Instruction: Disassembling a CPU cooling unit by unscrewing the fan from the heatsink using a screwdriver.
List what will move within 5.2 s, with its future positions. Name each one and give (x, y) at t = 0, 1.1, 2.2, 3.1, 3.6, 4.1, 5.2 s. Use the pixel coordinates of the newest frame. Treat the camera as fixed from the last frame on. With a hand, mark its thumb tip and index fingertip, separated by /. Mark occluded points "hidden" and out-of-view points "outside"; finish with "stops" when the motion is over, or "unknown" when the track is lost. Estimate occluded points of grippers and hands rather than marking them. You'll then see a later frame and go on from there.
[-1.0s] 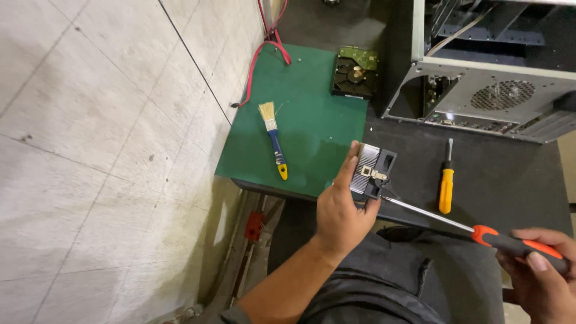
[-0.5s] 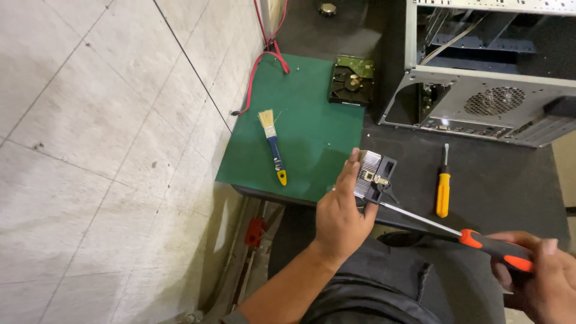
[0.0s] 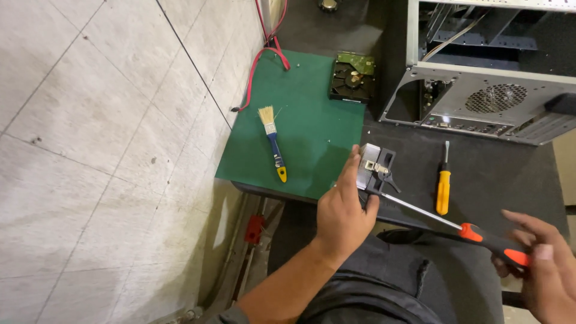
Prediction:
CPU heatsink with black fan: (374, 171) (382, 173) (372, 168) (361, 163) (361, 162) (362, 170) (363, 167)
long orange and black screwdriver: (461, 229) (478, 235) (467, 215) (455, 210) (449, 208) (459, 199) (459, 192)
left hand: (373, 192)/(357, 159) (381, 199)/(366, 160) (374, 194)/(353, 155) (361, 187)/(343, 152) (364, 188)/(343, 151) (374, 190)/(344, 148) (367, 189)/(349, 149)
right hand: (541, 244)/(507, 216) (569, 243)/(490, 237) (530, 248)/(537, 204) (494, 240)/(514, 212) (515, 210)/(493, 193) (522, 219)/(519, 192) (510, 218)/(519, 180)

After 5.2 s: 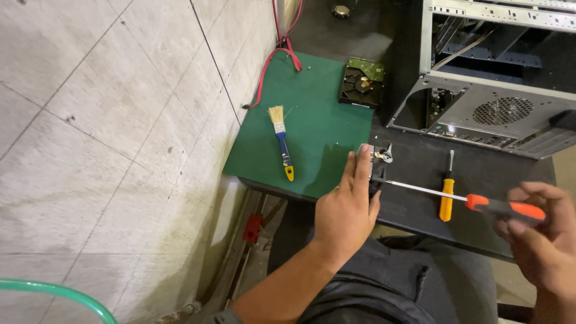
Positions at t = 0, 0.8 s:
right hand: (516, 228)/(526, 191) (516, 224)/(526, 202)

